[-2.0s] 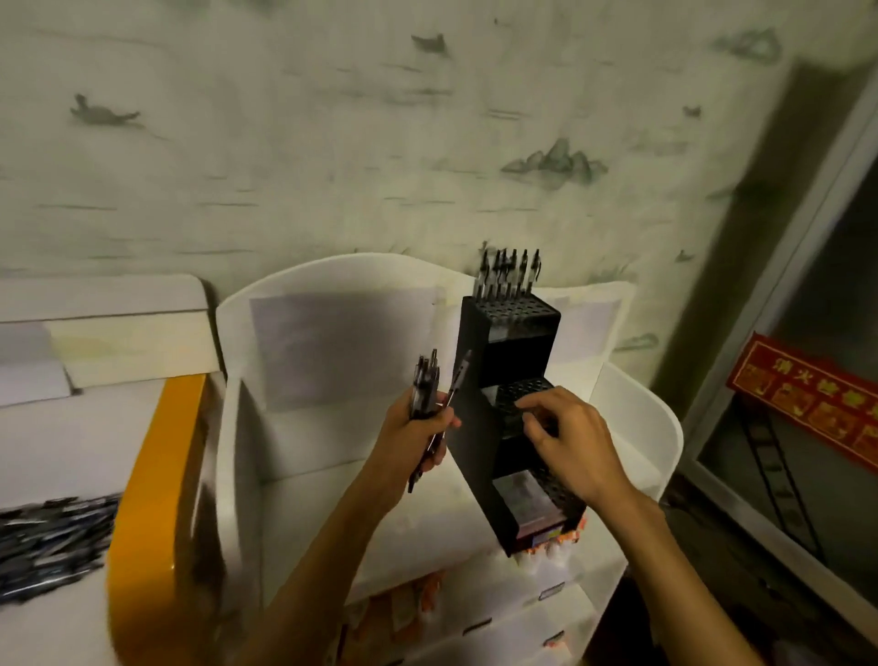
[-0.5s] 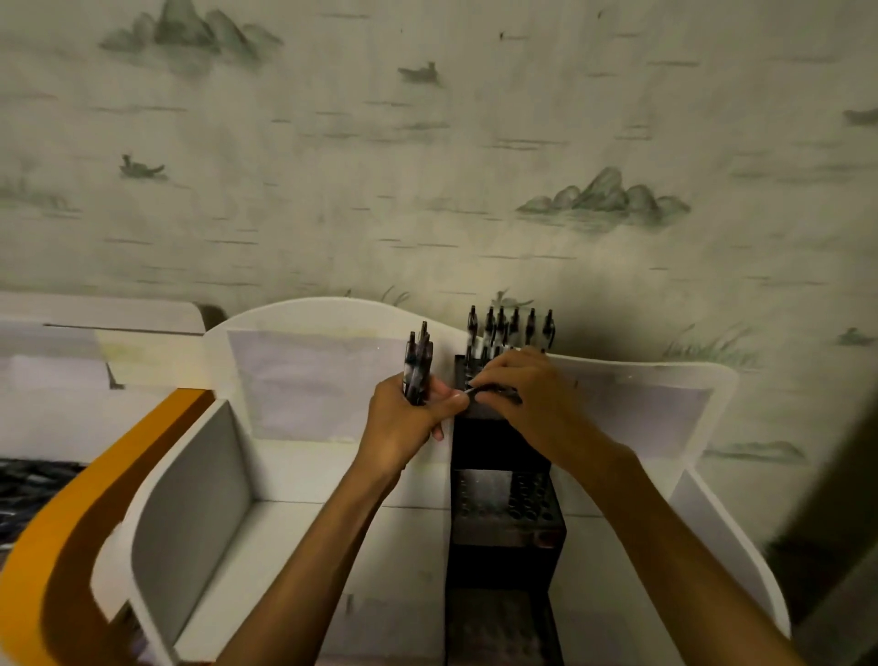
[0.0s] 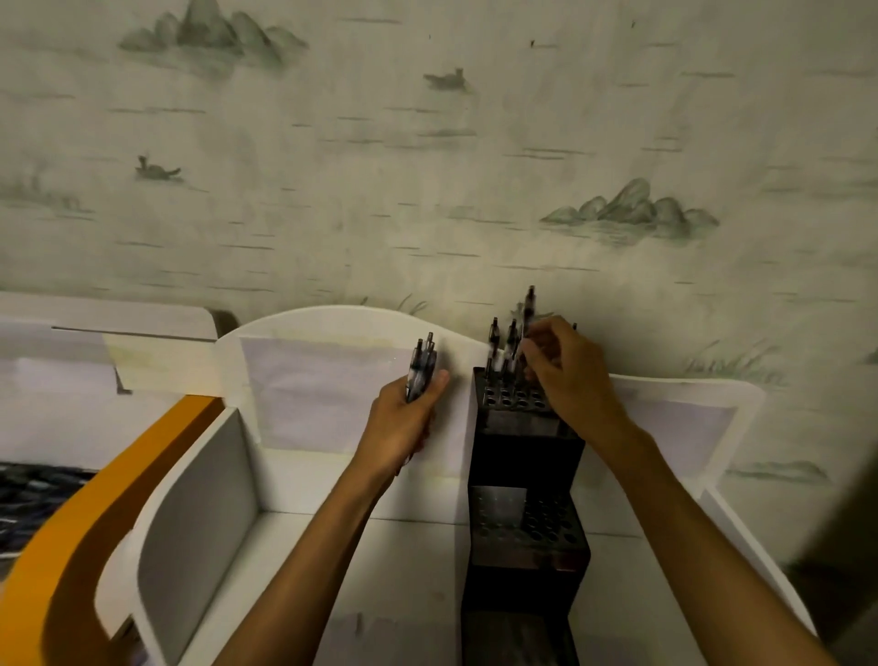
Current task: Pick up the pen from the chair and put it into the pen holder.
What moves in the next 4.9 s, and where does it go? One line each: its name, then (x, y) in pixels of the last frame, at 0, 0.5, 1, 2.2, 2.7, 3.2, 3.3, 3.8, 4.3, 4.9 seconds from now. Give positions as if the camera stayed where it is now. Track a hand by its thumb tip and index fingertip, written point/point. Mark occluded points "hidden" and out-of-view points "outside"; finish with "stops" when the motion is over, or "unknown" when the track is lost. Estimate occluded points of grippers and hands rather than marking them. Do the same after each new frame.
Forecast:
bunch of black pens: (421, 373) (425, 377) (429, 372) (446, 386) (441, 390) (429, 387) (427, 385) (432, 379) (439, 378) (455, 391)
black click pen: (524, 330) (501, 340) (493, 338) hidden hidden hidden hidden hidden hidden hidden
black click pen: hidden hidden hidden (472, 366) (506, 345) (539, 327) (537, 326) (515, 341) (505, 369) hidden
left hand: (446, 370)/(432, 405) (442, 384)/(435, 399) (443, 376)/(444, 393) (464, 390)/(470, 406) (453, 397)/(463, 413) (438, 389)/(450, 409) (436, 388)/(449, 406) (436, 386)/(452, 398) (448, 388)/(460, 404) (469, 393)/(482, 414)
right hand: (523, 341)/(523, 334) (497, 344)/(501, 341) (489, 342)/(494, 346) (476, 362)/(475, 359) (519, 327)/(521, 321) (549, 305)/(553, 304) (547, 311)/(548, 303) (514, 332)/(516, 330) (509, 357)/(514, 352) (480, 379)/(478, 368)

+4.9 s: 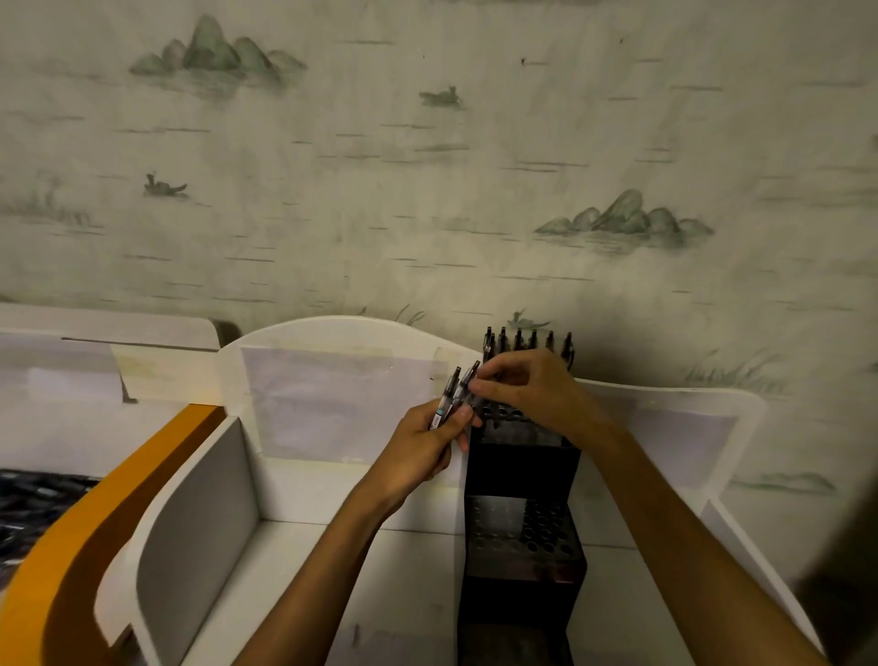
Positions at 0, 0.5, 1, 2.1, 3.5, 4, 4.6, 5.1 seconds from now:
bunch of black pens: (449, 400) (452, 405) (430, 401) (427, 388) hidden hidden hidden hidden
black click pen: (466, 383) (478, 365) (547, 324) (515, 366) hidden hidden hidden hidden
black click pen: hidden hidden hidden hidden (534, 326) (553, 336) (535, 371) hidden
left hand: (462, 402)/(476, 422) (467, 409)/(478, 430) (437, 406)/(451, 428) (433, 391)/(448, 406) (451, 401)/(454, 415) (443, 397)/(445, 411) (439, 393)/(442, 406) (458, 394)/(462, 399)
right hand: (473, 388)/(471, 377) (486, 358)/(487, 352) (565, 303)/(564, 301) (517, 361)/(520, 351) (559, 303)/(551, 305) (563, 311)/(561, 312) (537, 353)/(539, 348) (520, 341)/(521, 332)

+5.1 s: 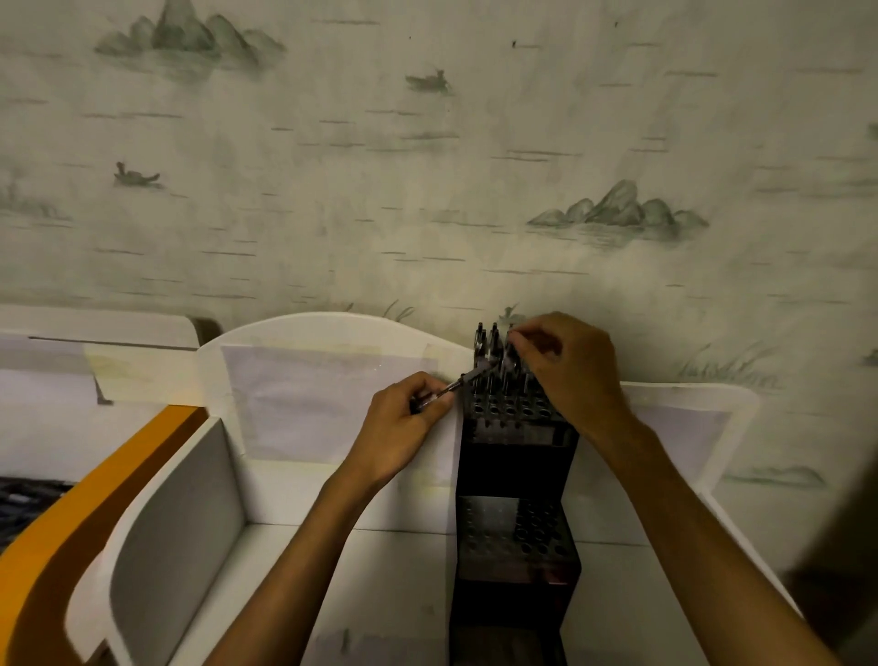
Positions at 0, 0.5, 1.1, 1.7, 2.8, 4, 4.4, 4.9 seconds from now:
black click pen: (451, 386) (456, 384) (559, 325) (549, 341) hidden hidden hidden hidden
left hand: (449, 392)/(452, 398) (458, 389)/(456, 380) (442, 388)/(443, 381) (445, 398)/(448, 389) (421, 432)/(421, 415) outside outside outside
right hand: (512, 338)/(513, 328) (486, 382)/(473, 375) (547, 343)/(554, 339) (541, 365)/(547, 361) (493, 417)/(492, 413) outside outside outside

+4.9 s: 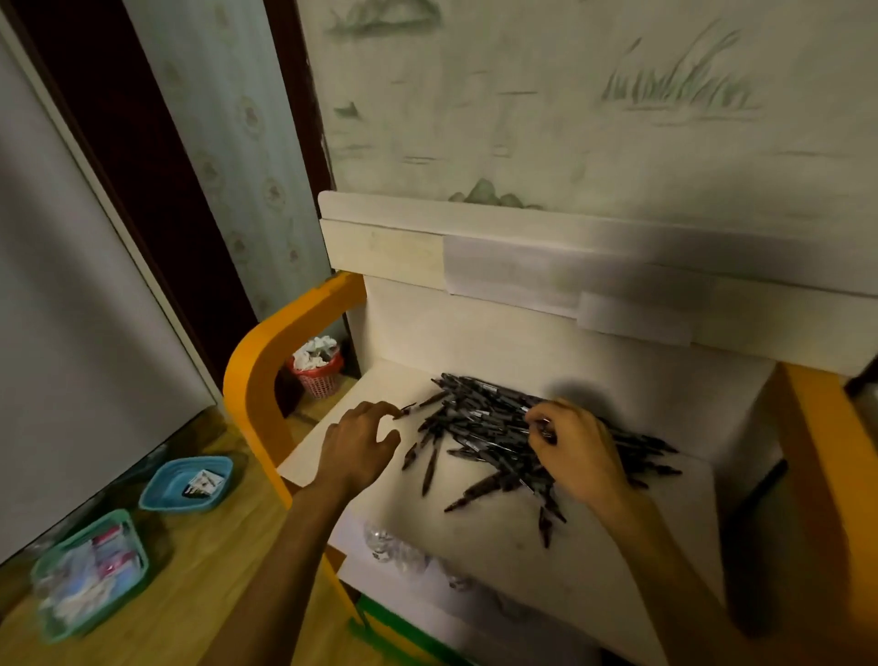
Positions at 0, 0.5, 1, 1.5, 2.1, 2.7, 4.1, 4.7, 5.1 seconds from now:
bunch of black pens: hidden hidden hidden (431, 394) (431, 402) (409, 408) (424, 424) (399, 397) (431, 381)
left hand: (397, 429)/(398, 412) (410, 404)/(409, 393) (405, 409)/(408, 399) (439, 406)/(427, 412) (434, 409)/(425, 412) (400, 419)/(395, 418) (440, 443)/(421, 443) (404, 418)/(394, 404) (424, 397)/(424, 393)
right hand: (531, 428)/(525, 418) (530, 417)/(528, 411) (531, 427)/(525, 418) (541, 426)/(534, 417) (545, 427)/(538, 418) (539, 423)/(531, 416) (545, 429)/(536, 422) (556, 435)/(543, 427) (563, 431)/(550, 423)

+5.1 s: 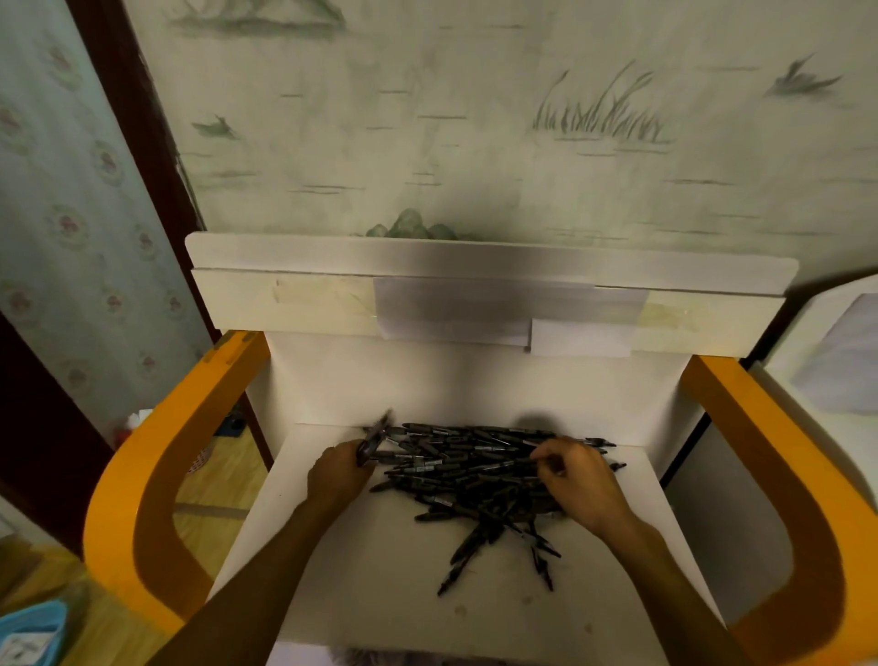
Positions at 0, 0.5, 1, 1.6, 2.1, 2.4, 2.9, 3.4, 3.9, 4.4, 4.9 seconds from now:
bunch of black pens: (373, 439) (381, 443) (365, 456) (342, 444) (336, 470) (340, 478) (497, 409) outside outside outside outside
left hand: (371, 460)/(368, 455) (380, 462)/(371, 457) (366, 469)/(355, 471) (359, 446)/(355, 435) (361, 471)/(355, 467) (360, 476)/(359, 476) (524, 436)/(520, 445) outside outside outside outside
right hand: (543, 464)/(528, 459) (535, 459)/(524, 452) (533, 458)/(521, 452) (510, 457)/(499, 452) (519, 474)/(505, 470) (527, 481)/(512, 476) (630, 473)/(613, 462) outside outside outside outside

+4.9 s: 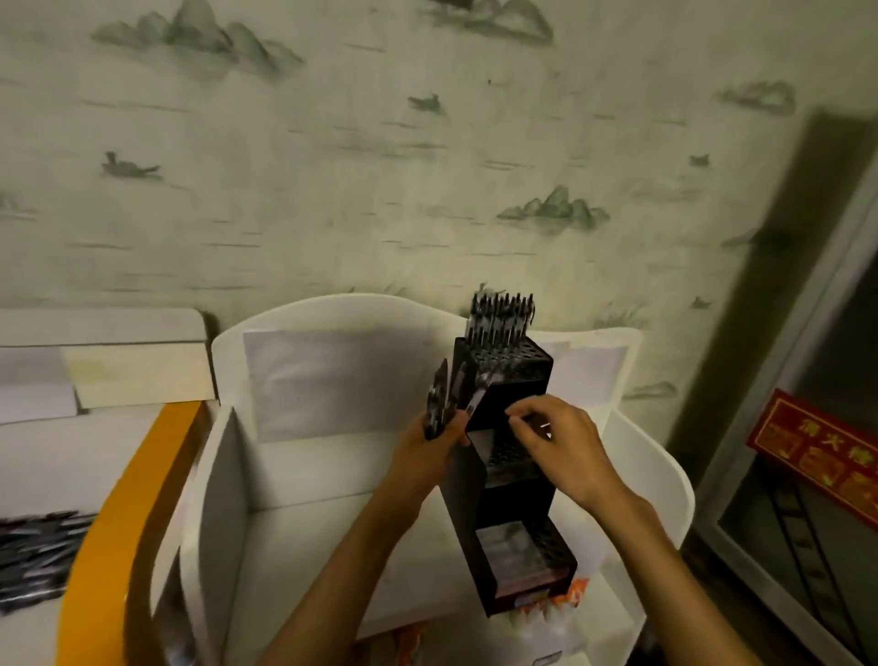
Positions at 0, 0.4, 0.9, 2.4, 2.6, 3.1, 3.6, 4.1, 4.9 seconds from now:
bunch of black pens: (442, 401) (488, 367) (469, 347) (461, 343) (456, 343) (435, 345) (431, 354) (428, 349) (447, 355)
black click pen: hidden (517, 368) (565, 302) hidden hidden hidden hidden hidden hidden
black click pen: hidden hidden hidden (492, 335) (484, 342) (492, 334) (493, 304) (477, 327) hidden
left hand: (461, 414)/(467, 435) (512, 376)/(517, 387) (490, 346)/(484, 359) (487, 346)/(484, 370) (479, 347)/(480, 369) (449, 345)/(461, 366) (443, 353)/(453, 368) (440, 353)/(442, 363) (473, 355)/(472, 369)
right hand: (511, 420)/(505, 414) (523, 360)/(522, 370) (570, 288)/(568, 295) (502, 324)/(502, 316) (487, 350)/(482, 334) (499, 339)/(498, 331) (490, 311)/(493, 310) (475, 339)/(478, 337) (484, 347)/(480, 338)

